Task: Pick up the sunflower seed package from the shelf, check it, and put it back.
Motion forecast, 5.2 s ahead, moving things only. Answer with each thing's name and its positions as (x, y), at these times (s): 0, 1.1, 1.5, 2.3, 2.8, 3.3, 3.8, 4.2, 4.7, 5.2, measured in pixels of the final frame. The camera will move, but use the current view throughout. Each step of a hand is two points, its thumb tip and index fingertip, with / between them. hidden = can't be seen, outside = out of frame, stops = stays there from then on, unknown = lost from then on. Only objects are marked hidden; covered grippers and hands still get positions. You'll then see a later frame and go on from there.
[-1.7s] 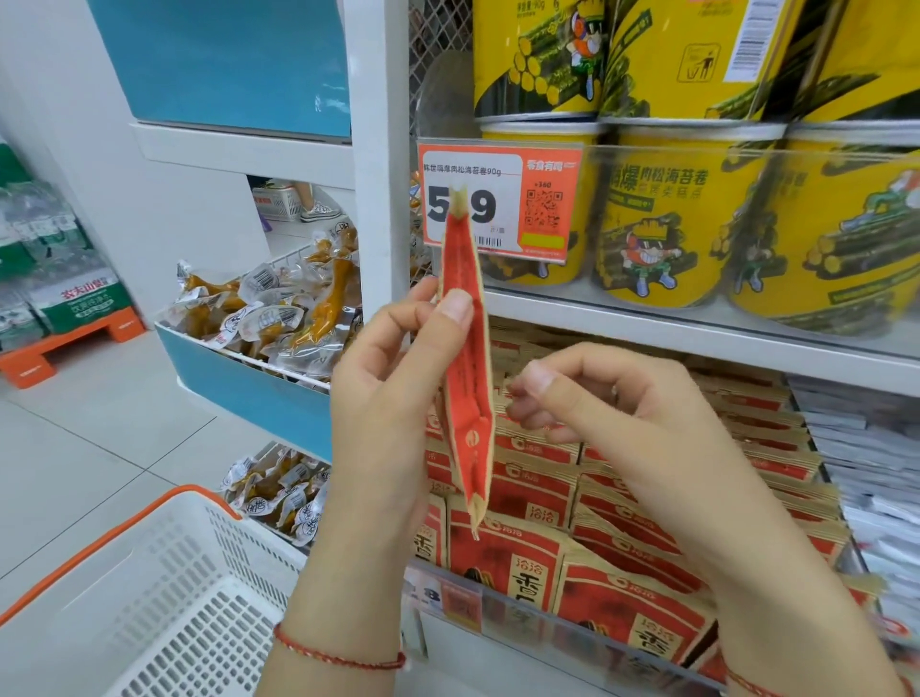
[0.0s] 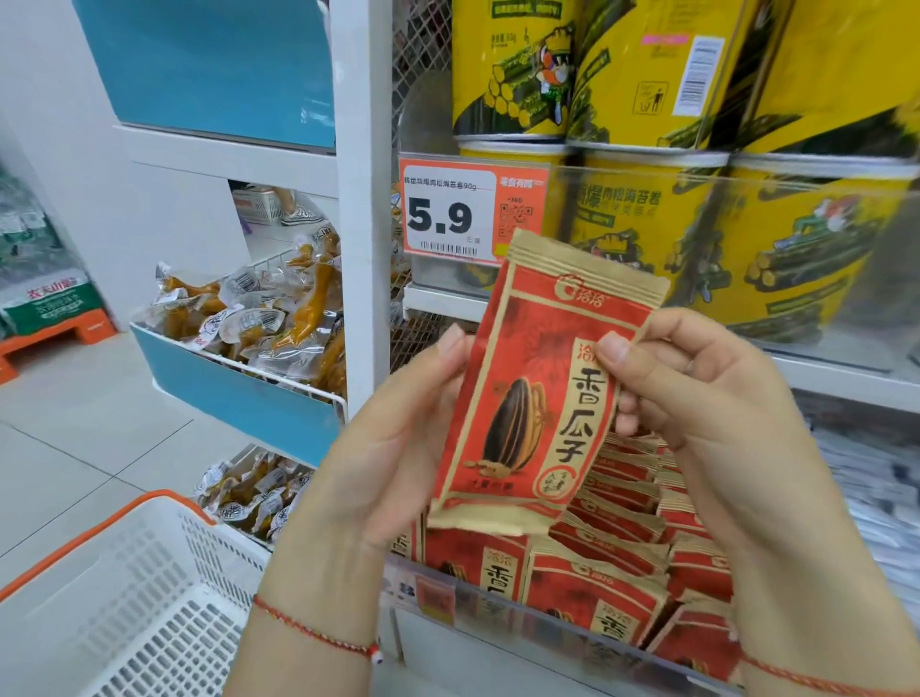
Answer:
red and tan sunflower seed packet: hidden hidden (742, 395) (652, 406) (616, 402) (575, 419) (594, 381) (594, 372) stops
left hand: (507, 329)/(543, 333) (570, 409)/(575, 347) (586, 422)/(578, 379) (586, 444)/(573, 398) stops
right hand: (605, 349)/(605, 350) (628, 405)/(617, 361) (708, 414)/(699, 356) (685, 457)/(654, 402) (659, 404)/(629, 395) (651, 414)/(642, 346) (613, 390)/(622, 362) (609, 375)/(622, 374) (613, 406)/(612, 396) (620, 396)/(627, 395)

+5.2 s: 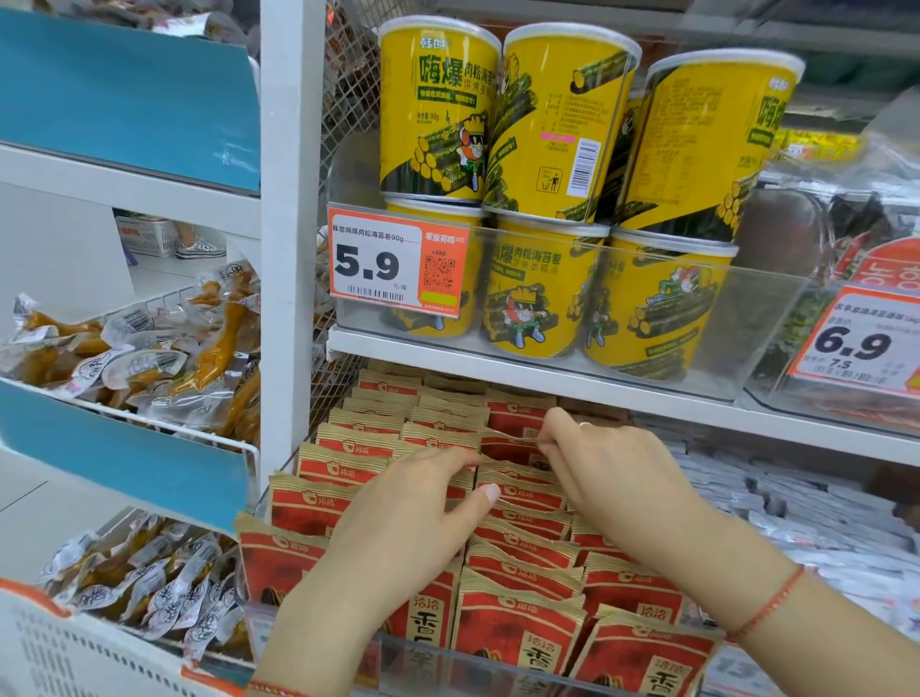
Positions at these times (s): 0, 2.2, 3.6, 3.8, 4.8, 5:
red and tan sunflower seed packet: (515, 450) (449, 434) (351, 383) (355, 380) (385, 412) (429, 426)
left hand: (503, 475)/(494, 431) (414, 389)/(457, 372) (315, 385)/(338, 356) (322, 383)/(340, 355) (363, 362)/(382, 370) (443, 387)/(420, 380)
right hand: (535, 430)/(541, 429) (503, 340)/(467, 355) (445, 441)/(438, 466) (454, 432)/(443, 455) (475, 407)/(462, 435) (497, 384)/(474, 375)

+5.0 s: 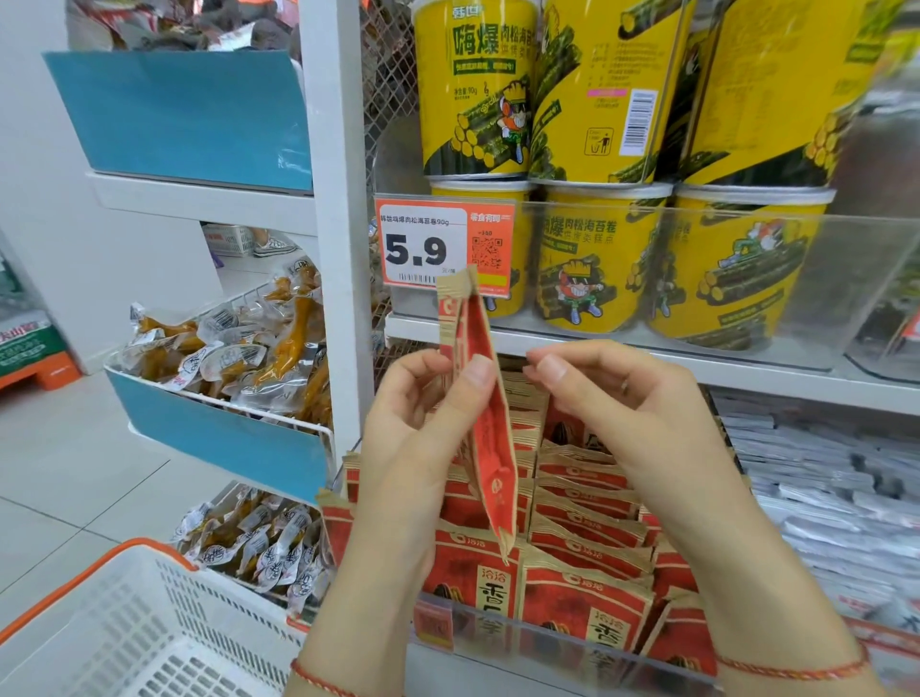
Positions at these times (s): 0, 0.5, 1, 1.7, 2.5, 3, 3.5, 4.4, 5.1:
red and tan sunflower seed packet: (482, 410) (516, 409) (520, 419) (432, 374) (471, 366) (491, 336) (472, 362) (646, 380) (592, 435)
left hand: (493, 371)/(472, 364) (532, 387)/(519, 377) (546, 444)/(506, 400) (439, 361)/(409, 362) (436, 360)/(440, 372) (472, 375)/(456, 330) (497, 402)/(487, 333) (588, 454)/(558, 441) (592, 461)/(563, 444)
right hand: (548, 365)/(525, 356) (564, 343)/(545, 354) (561, 347)/(549, 362) (501, 437)/(495, 458) (513, 417)/(501, 386) (525, 422)/(510, 384) (518, 413)/(519, 343) (662, 385)/(663, 369) (637, 420)/(644, 397)

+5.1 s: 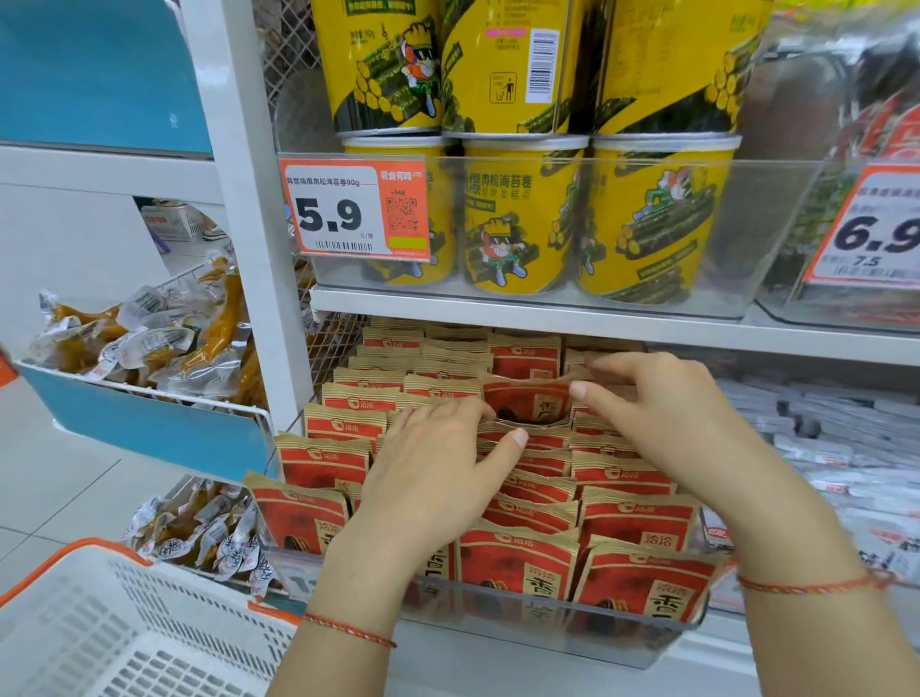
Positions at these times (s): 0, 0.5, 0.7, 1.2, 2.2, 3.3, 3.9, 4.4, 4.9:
red and tan sunflower seed packet: (528, 398) (522, 386) (524, 379) (526, 383) (527, 382) hidden hidden hidden hidden
red and tan sunflower seed packet: hidden hidden hidden hidden (532, 411) (472, 362) (410, 342) (443, 377) (464, 405)
left hand: (524, 422)/(502, 408) (523, 425)/(499, 408) (524, 425)/(501, 407) (526, 427)/(510, 410) (520, 422)/(500, 409) (398, 347)/(414, 327) (424, 361)/(427, 328) (407, 346)/(448, 317) (440, 358)/(474, 349)
right hand: (568, 379)/(578, 357) (536, 396)/(523, 339) (558, 381)/(527, 327) (544, 398)/(529, 373) (568, 380)/(566, 393) (540, 401)/(525, 367) (478, 351)/(446, 372) (511, 300)/(476, 314) (526, 295)/(499, 324)

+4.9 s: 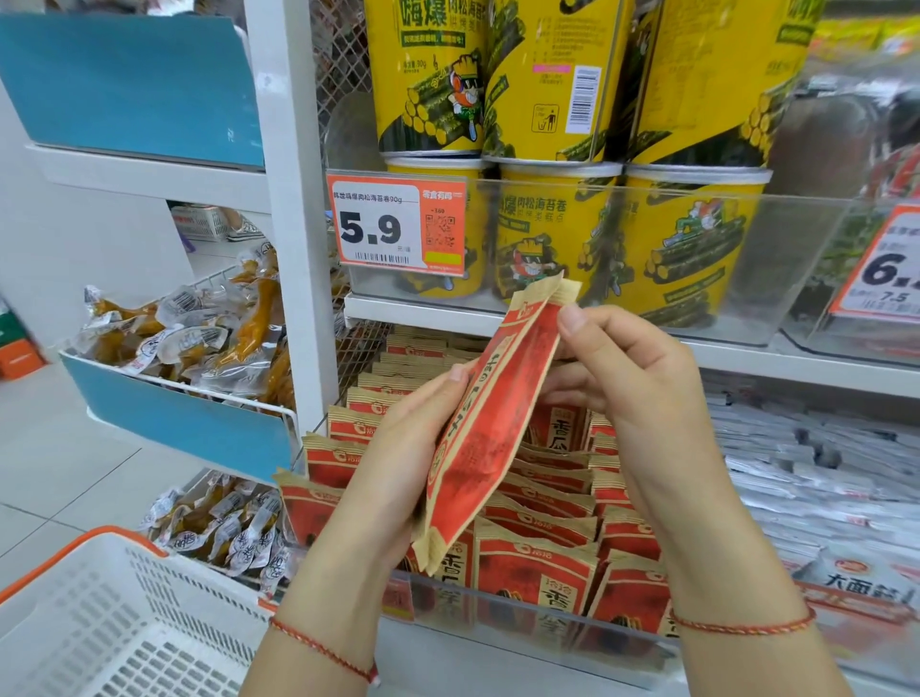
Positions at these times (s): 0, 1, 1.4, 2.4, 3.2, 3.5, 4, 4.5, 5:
red and tan sunflower seed packet: (492, 417) (467, 344) (381, 312) (409, 301) (395, 290) (402, 293) (543, 361) (538, 372) (552, 345)
left hand: (469, 369)/(501, 363) (496, 399)/(490, 360) (411, 348)/(434, 306) (439, 348)/(449, 302) (457, 355)/(362, 270) (457, 354)/(372, 272) (544, 453)/(513, 322) (526, 445)/(531, 343) (525, 422)/(488, 318)
right hand: (560, 315)/(532, 341) (601, 308)/(559, 344) (517, 369)/(494, 392) (504, 369)/(491, 396) (466, 394)/(453, 411) (472, 398)/(459, 415) (599, 304)/(581, 291) (585, 304)/(581, 282) (607, 306)/(557, 308)

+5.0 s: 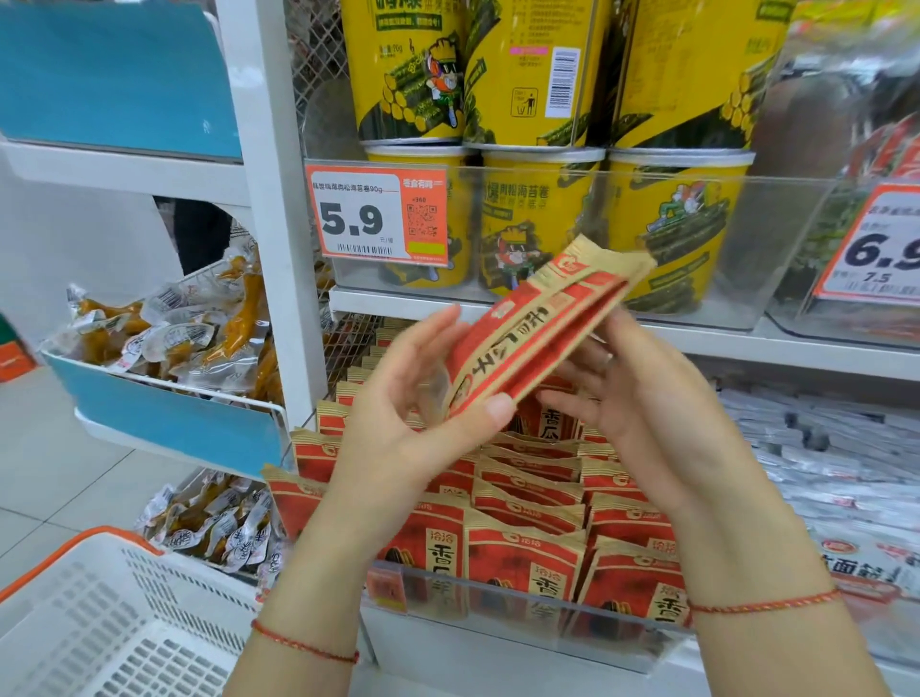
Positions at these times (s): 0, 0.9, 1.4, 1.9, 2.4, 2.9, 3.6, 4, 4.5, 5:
red and tan sunflower seed packet: (535, 333) (610, 318) (543, 404) (532, 398) (530, 391) (539, 394) hidden hidden hidden hidden
red and tan sunflower seed packet: hidden hidden hidden hidden hidden (546, 428) (530, 390) (494, 358) (477, 328) (492, 392)
left hand: (508, 411)/(471, 308) (483, 375)/(480, 343) (498, 397)/(490, 358) (503, 416)/(496, 374) (504, 419)/(501, 383) (522, 396)/(523, 408) (456, 328)/(517, 353) (397, 313)/(454, 322) (358, 278)/(409, 290) (387, 319)/(409, 294)
right hand: (589, 293)/(540, 296) (640, 308)/(667, 310) (557, 382)/(561, 380) (556, 400)/(542, 340) (547, 382)/(547, 351) (578, 395)/(549, 370) (557, 409)/(539, 382) (585, 402)/(552, 387) (543, 403)/(544, 370) (495, 380)/(482, 391)

